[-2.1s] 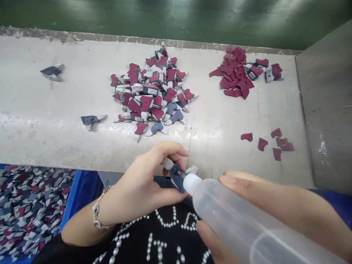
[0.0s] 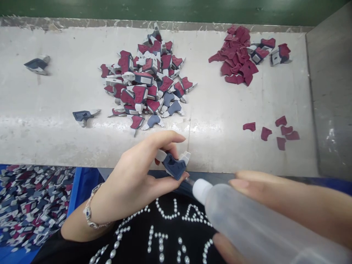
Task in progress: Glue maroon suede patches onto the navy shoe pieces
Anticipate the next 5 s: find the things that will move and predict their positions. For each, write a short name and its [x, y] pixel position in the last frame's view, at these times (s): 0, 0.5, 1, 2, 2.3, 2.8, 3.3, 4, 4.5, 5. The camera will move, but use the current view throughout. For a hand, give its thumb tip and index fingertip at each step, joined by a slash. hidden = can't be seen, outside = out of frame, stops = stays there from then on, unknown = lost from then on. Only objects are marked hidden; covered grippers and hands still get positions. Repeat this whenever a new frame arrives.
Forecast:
translucent glue bottle: hidden hidden [288, 173] [218, 121] stops
navy and white shoe piece: [174, 166] [175, 167] [170, 156] [173, 148] [175, 147] [170, 144] [169, 142] [174, 144] [175, 147] [174, 160]
maroon suede patch: [250, 126] [250, 126] [250, 126] [249, 126] [248, 145] [181, 164] [178, 149] [174, 150] [174, 154] [176, 166]
left hand: [181, 173]/[185, 141] [180, 175]/[187, 140] [183, 173]/[174, 138] [183, 156]/[174, 144] [184, 158]/[175, 143] [174, 151]/[165, 145] [175, 151]/[167, 141] [175, 156]/[170, 145] [176, 159]/[172, 152] [187, 174]/[182, 162]

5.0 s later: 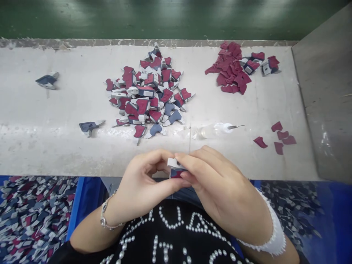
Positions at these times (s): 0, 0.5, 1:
navy and white shoe piece: [177, 168] [176, 167] [181, 154]
maroon suede patch: [179, 174] [178, 174] [180, 162]
left hand: [189, 181]/[184, 170] [189, 182]/[185, 168] [191, 166]/[187, 152]
right hand: [187, 171]/[173, 167] [188, 175]/[171, 160] [193, 159]/[176, 145]

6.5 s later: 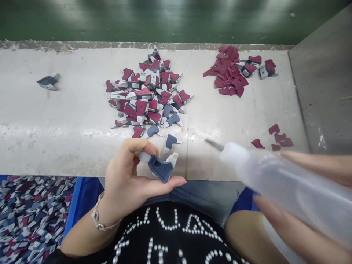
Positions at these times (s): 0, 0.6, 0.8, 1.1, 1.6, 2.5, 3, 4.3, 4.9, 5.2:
translucent glue bottle: [286, 183] [214, 130] stops
navy and white shoe piece: [161, 168] [163, 184] [162, 162] [174, 145] [176, 156] [177, 156] [172, 150] [179, 149] [180, 154] [177, 161]
maroon suede patch: [257, 144] [257, 144] [257, 144] [257, 144] [249, 141] [207, 168] [198, 165] [177, 154] [177, 162] [176, 169]
left hand: [181, 181]/[156, 151] [191, 220]/[163, 171] [183, 189]/[160, 154] [183, 157]/[175, 140] [180, 163]/[179, 144] [181, 162]/[176, 152] [179, 157]/[171, 146] [179, 158]/[176, 149] [180, 166]/[174, 152] [183, 173]/[175, 164]
right hand: [255, 208]/[269, 166] [213, 136]/[222, 118] [260, 142]/[267, 126] [259, 147]/[261, 136] [250, 144]/[250, 140] [206, 176]/[198, 168] [202, 167]/[195, 167] [187, 152]/[191, 154] [187, 158]/[179, 147] [187, 167]/[175, 153]

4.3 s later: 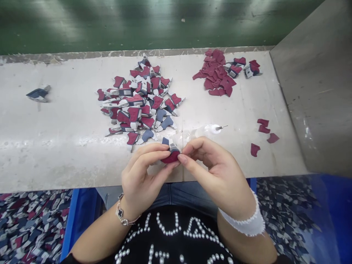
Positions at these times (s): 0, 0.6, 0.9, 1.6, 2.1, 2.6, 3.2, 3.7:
navy and white shoe piece: [172, 153] [174, 157] [172, 165] [170, 171] [164, 175] [155, 178] [165, 183] [124, 139]
maroon suede patch: [171, 158] [172, 165] [172, 173] [173, 179] [161, 179] hidden hidden hidden
left hand: [174, 162]/[169, 154] [175, 170]/[168, 156] [178, 176]/[170, 167] [179, 182]/[181, 170] [174, 193]/[174, 168] [166, 191]/[168, 179] [159, 190]/[164, 166] [126, 148]/[122, 135]
right hand: [180, 155]/[184, 156] [180, 161]/[172, 151] [181, 170]/[168, 157] [180, 177]/[165, 162] [181, 179]/[163, 168] [170, 201]/[171, 196] [176, 194]/[170, 194] [202, 173]/[196, 147]

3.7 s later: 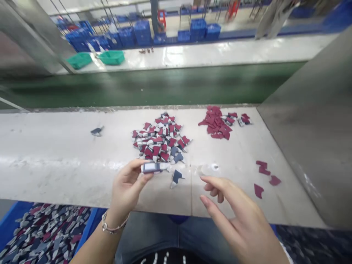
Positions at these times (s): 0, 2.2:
left hand: [153, 174]/[152, 165] [119, 128]/[115, 124]

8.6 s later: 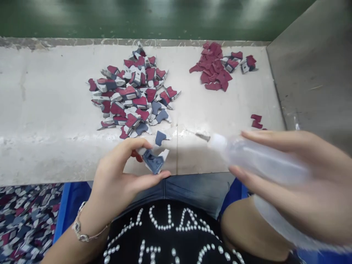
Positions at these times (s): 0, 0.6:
translucent glue bottle: [259, 160] [203, 119]
left hand: [163, 168]/[150, 150] [168, 165]/[158, 153]
right hand: [227, 156]/[244, 135] [248, 131]/[255, 125]

